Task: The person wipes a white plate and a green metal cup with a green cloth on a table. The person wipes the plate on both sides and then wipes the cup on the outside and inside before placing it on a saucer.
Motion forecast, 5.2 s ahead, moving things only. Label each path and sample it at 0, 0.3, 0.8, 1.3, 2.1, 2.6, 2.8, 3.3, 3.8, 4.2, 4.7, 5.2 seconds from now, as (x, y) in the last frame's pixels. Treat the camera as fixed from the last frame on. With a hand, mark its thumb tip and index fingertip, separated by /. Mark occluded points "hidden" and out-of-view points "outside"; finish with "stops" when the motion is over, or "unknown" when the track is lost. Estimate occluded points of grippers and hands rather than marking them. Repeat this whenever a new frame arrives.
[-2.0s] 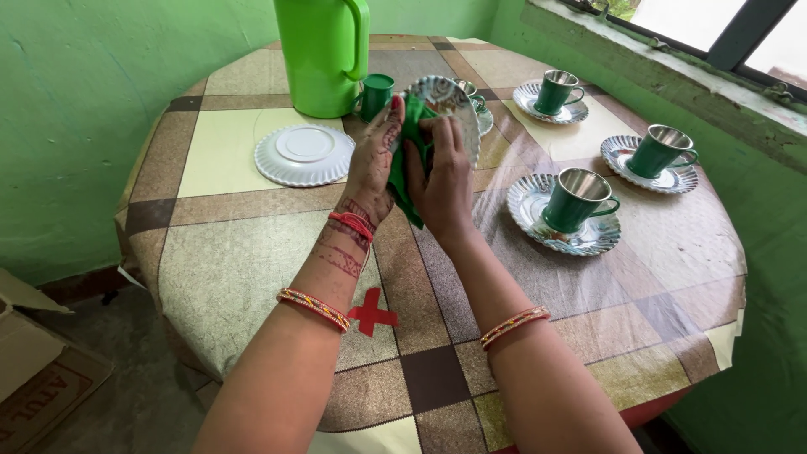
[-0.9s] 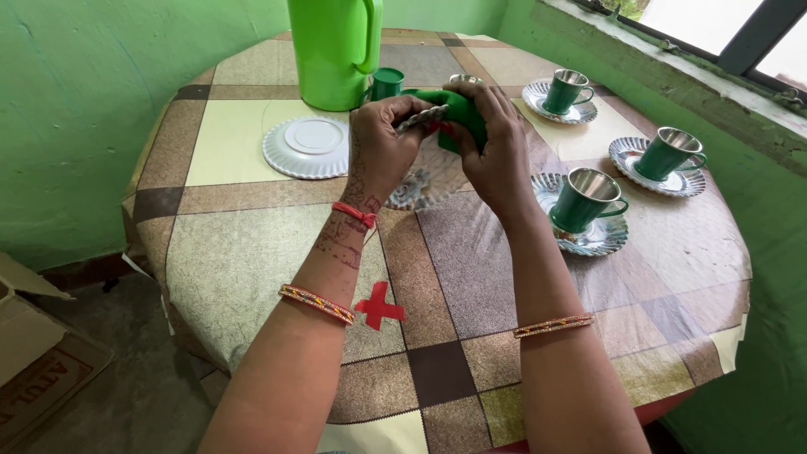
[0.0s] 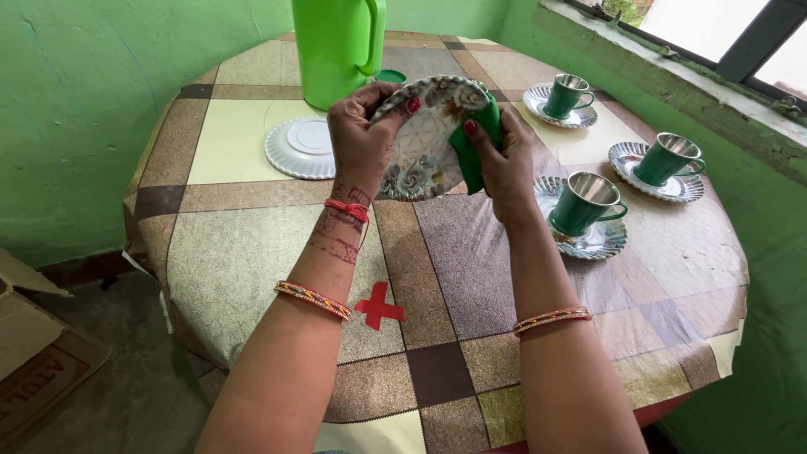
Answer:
white floral plate: (429, 137) (417, 119) (429, 141) (427, 139) (430, 108) (429, 153) (430, 148) (428, 119) (361, 103) (414, 134) (420, 126) (409, 145)
green cloth: (475, 143) (453, 162) (483, 130) (464, 108) (467, 147) (461, 117) (474, 122) (464, 150) (433, 161) (445, 122) (402, 168) (412, 144)
left hand: (406, 101)/(407, 92) (383, 91)/(376, 78) (416, 112)/(417, 94) (420, 109)/(425, 92) (394, 93)/(389, 79) (424, 121)/(432, 107) (423, 117)/(429, 102) (394, 95)/(395, 90) (316, 99)/(321, 92) (379, 100)/(395, 111) (370, 95)/(387, 111) (375, 98)/(386, 107)
right hand: (468, 125)/(470, 117) (455, 136)/(448, 128) (471, 123)/(477, 111) (464, 113)/(470, 88) (472, 125)/(471, 114) (457, 121)/(462, 102) (466, 117)/(470, 100) (466, 130)/(467, 118) (452, 143)/(443, 150) (449, 149)/(456, 115) (413, 179)/(383, 155) (429, 165)/(405, 142)

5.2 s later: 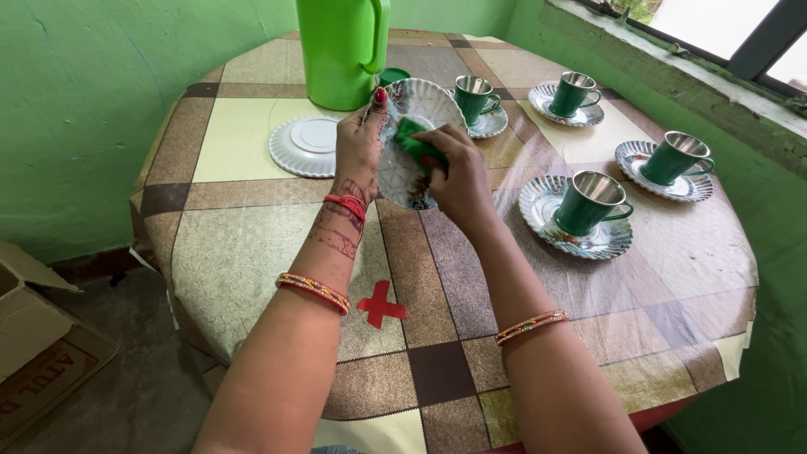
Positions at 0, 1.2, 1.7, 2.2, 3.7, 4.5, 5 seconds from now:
white floral plate: (416, 144) (441, 247) (435, 244) stops
green cloth: (419, 143) (503, 131) (503, 132) (477, 168) (458, 178) (496, 106) (441, 117)
green metal cup: (428, 108) (428, 108) (428, 108) (428, 108) (397, 112) (402, 110) (424, 129)
left hand: (383, 95)/(394, 105) (432, 203)/(424, 194) (421, 201)/(404, 190) (436, 164)/(412, 129) (405, 111)/(373, 89) (430, 129)/(396, 85) (442, 141)/(427, 98)
right hand: (435, 164)/(412, 140) (524, 117)/(528, 100) (512, 120)/(516, 104) (477, 171)/(481, 162) (469, 188)/(468, 175) (506, 113)/(508, 90) (464, 134)/(444, 112)

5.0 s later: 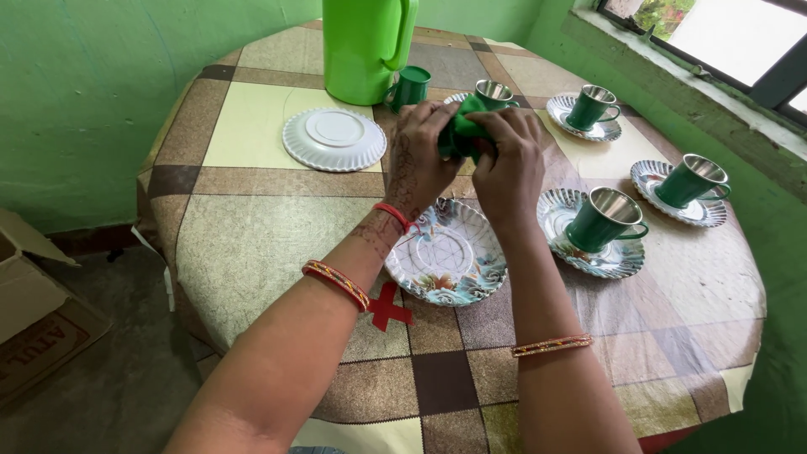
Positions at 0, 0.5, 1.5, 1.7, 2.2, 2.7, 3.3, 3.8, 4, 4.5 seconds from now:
green cloth: (468, 125) (459, 129) (497, 130) (459, 123) (453, 124) (461, 121) (454, 143) (429, 110) (449, 115) (471, 135)
green metal cup: (451, 136) (442, 136) (442, 125) (433, 135) (433, 130) (419, 119) (407, 113) (422, 128) (430, 128) (438, 125)
left hand: (464, 149)/(454, 105) (461, 160)/(456, 106) (420, 109)/(438, 102) (428, 102)/(439, 109) (425, 93)/(439, 107) (409, 88)/(422, 96) (381, 80)/(400, 92) (402, 91)/(428, 93) (411, 93)/(436, 98) (412, 92)/(429, 84)
right hand: (490, 144)/(472, 120) (477, 144)/(462, 125) (514, 121)/(517, 102) (480, 144)/(461, 105) (477, 143)/(449, 120) (486, 142)/(456, 112) (471, 140)/(446, 132) (432, 140)/(425, 101) (452, 135)/(443, 94) (472, 127)/(473, 101)

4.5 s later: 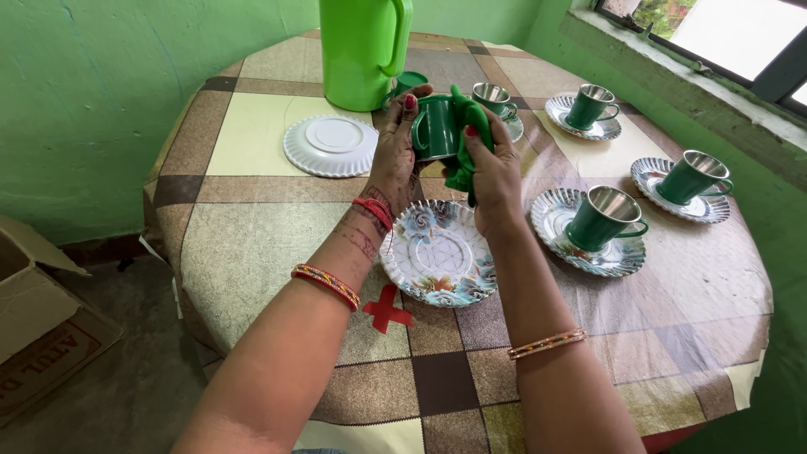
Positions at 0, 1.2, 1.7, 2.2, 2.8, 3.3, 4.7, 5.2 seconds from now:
green cloth: (469, 139) (470, 140) (449, 123) (469, 119) (494, 125) (453, 113) (480, 106) (441, 117)
green metal cup: (436, 129) (450, 133) (430, 123) (448, 138) (465, 154) (442, 144) (451, 128) (427, 132)
left hand: (409, 97)/(427, 89) (436, 103)/(452, 103) (413, 93)/(425, 93) (443, 104)/(459, 104) (485, 152)/(475, 119) (462, 137)/(409, 57) (478, 142)/(436, 73) (413, 95)/(426, 97)
right hand: (469, 130)/(471, 104) (495, 121)/(490, 94) (437, 132)/(450, 100) (463, 123)/(477, 92) (509, 127)/(503, 106) (455, 144)/(437, 121) (494, 126)/(480, 105) (457, 136)/(434, 115)

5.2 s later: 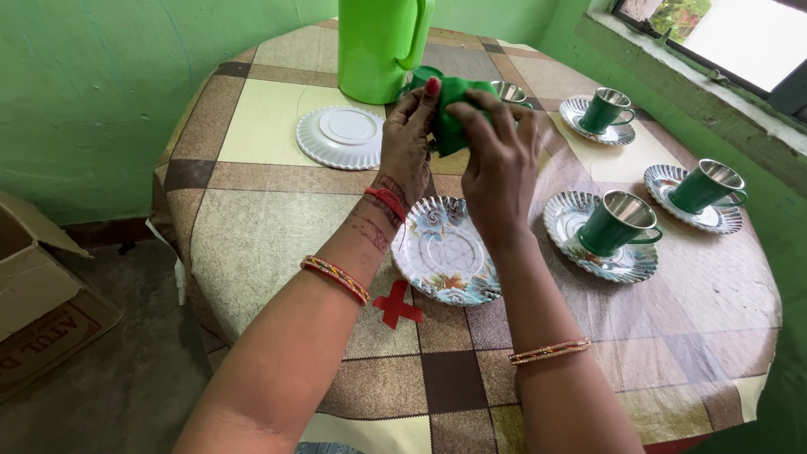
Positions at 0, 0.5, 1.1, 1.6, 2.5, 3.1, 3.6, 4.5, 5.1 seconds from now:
green cloth: (458, 111) (475, 102) (479, 98) (512, 108) (493, 144) (472, 102) (485, 111) (505, 117) (505, 117)
green metal cup: (441, 126) (458, 134) (462, 137) (470, 126) (464, 120) (454, 129) (461, 118) (470, 120) (472, 115)
left hand: (430, 88)/(441, 90) (441, 90)/(459, 94) (450, 99)/(459, 96) (453, 96)/(464, 94) (439, 89)/(454, 80) (442, 97)/(460, 95) (442, 94)/(460, 99) (454, 99)/(465, 103) (452, 94)/(461, 95)
right hand: (473, 131)/(451, 109) (479, 134)/(460, 108) (496, 134)/(469, 110) (518, 107)/(520, 86) (493, 117)/(492, 100) (470, 136)/(451, 108) (487, 124)/(488, 87) (503, 121)/(507, 88) (510, 109)/(511, 78)

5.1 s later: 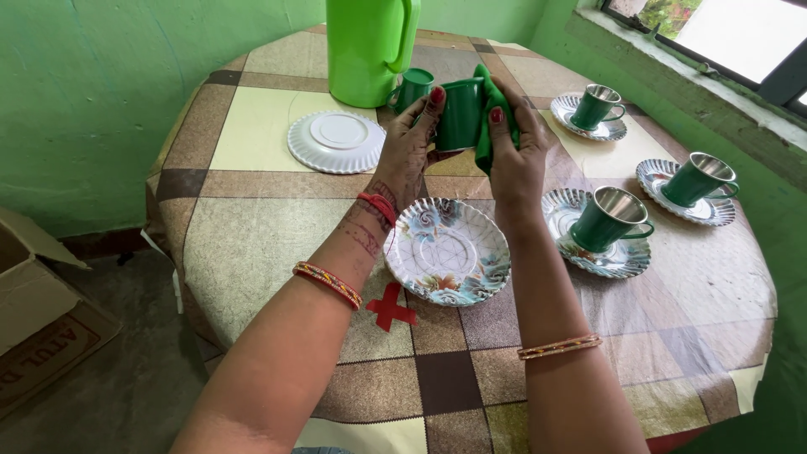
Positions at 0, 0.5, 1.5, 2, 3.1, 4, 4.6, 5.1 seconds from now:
green cloth: (490, 116) (480, 120) (452, 147) (460, 148) (496, 139) (470, 107) (424, 110) (476, 136)
green metal cup: (459, 115) (451, 117) (427, 108) (412, 112) (435, 123) (439, 121) (400, 87) (423, 104)
left hand: (437, 95)/(447, 96) (434, 94)/(430, 103) (445, 95)/(429, 82) (401, 84)/(412, 80) (418, 81)/(443, 89) (416, 80)/(438, 82) (366, 71)/(389, 72) (414, 82)/(417, 75)
right hand: (495, 108)/(495, 77) (481, 116)/(492, 82) (460, 117)/(460, 83) (455, 135)/(443, 103) (490, 129)/(480, 100) (475, 128)/(471, 86) (427, 142)/(400, 137) (483, 138)/(469, 114)

